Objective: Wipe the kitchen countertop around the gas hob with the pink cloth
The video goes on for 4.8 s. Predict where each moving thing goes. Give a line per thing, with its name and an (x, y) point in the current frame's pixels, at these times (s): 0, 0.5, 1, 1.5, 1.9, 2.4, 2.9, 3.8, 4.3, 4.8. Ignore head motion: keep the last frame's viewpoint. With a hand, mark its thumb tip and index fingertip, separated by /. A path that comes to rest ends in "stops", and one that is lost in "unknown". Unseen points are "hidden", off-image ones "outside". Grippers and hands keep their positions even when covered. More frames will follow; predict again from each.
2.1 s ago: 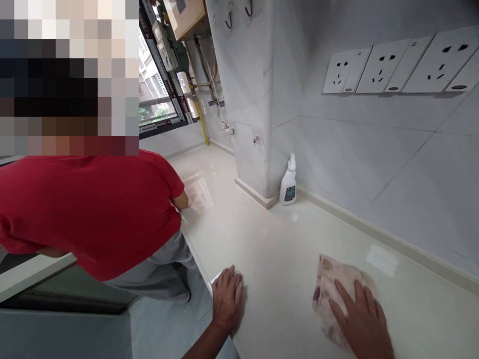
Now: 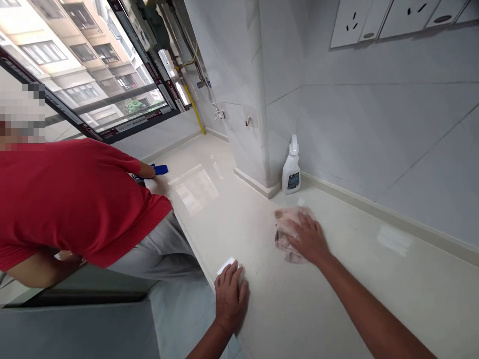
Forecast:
pink cloth: (295, 234) (349, 258) (285, 309) (370, 245) (377, 276) (354, 292) (436, 299) (464, 301) outside outside
left hand: (241, 282)/(243, 269) (242, 277)/(242, 263) (242, 270)/(240, 256) (247, 269)/(241, 256) (248, 268)/(243, 254) stops
right hand: (290, 237)/(290, 222) (338, 258)/(342, 244) (280, 338)/(275, 302) (362, 245)/(367, 233) (364, 274)/(370, 259) (350, 295)/(348, 272) (422, 298)/(433, 285) (430, 307)/(445, 299) outside outside

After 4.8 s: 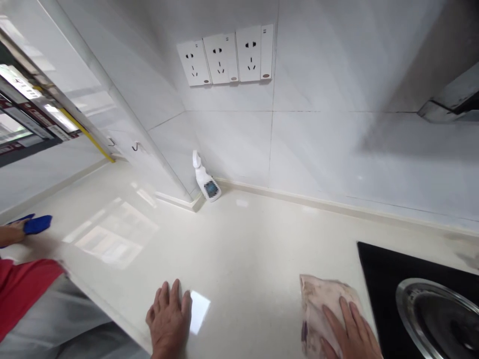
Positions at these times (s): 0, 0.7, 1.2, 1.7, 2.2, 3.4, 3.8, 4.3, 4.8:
pink cloth: (332, 319) (264, 238) (277, 315) (300, 278) (250, 223) (257, 245) (239, 309) (259, 306) (230, 347)
right hand: (324, 338)/(324, 308) (260, 254)/(264, 243) (277, 337)/(266, 309) (296, 284)/(295, 264) (242, 227)/(246, 214) (246, 250)/(252, 233) (235, 323)/(227, 296) (255, 314)/(246, 290) outside/(217, 342)

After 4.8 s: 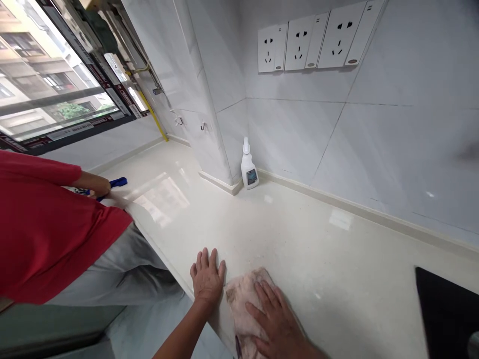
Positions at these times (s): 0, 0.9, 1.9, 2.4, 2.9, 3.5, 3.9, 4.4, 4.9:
pink cloth: (255, 315) (321, 313) (343, 264) hidden hidden (306, 223) (253, 270) (323, 253) (358, 316)
right hand: (254, 339)/(245, 307) (313, 328)/(314, 302) (334, 268)/(342, 255) unknown

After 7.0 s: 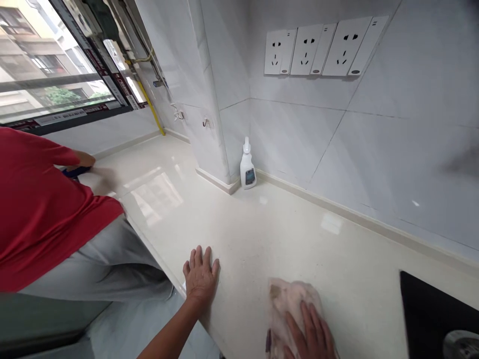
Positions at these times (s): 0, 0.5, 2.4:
pink cloth: (296, 321) (278, 251) (297, 321)
right hand: (285, 339)/(280, 311) (276, 255)/(274, 240) (290, 340)/(286, 313)

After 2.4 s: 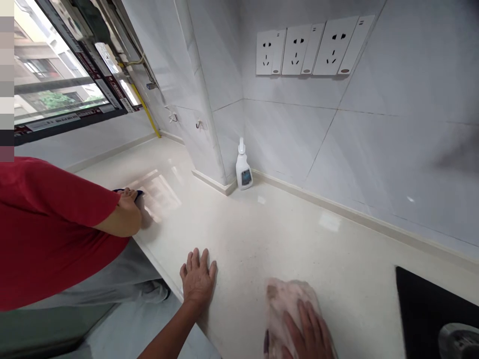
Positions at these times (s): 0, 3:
pink cloth: (295, 321) (316, 313)
right hand: (289, 340)/(284, 314) (302, 325)/(307, 300)

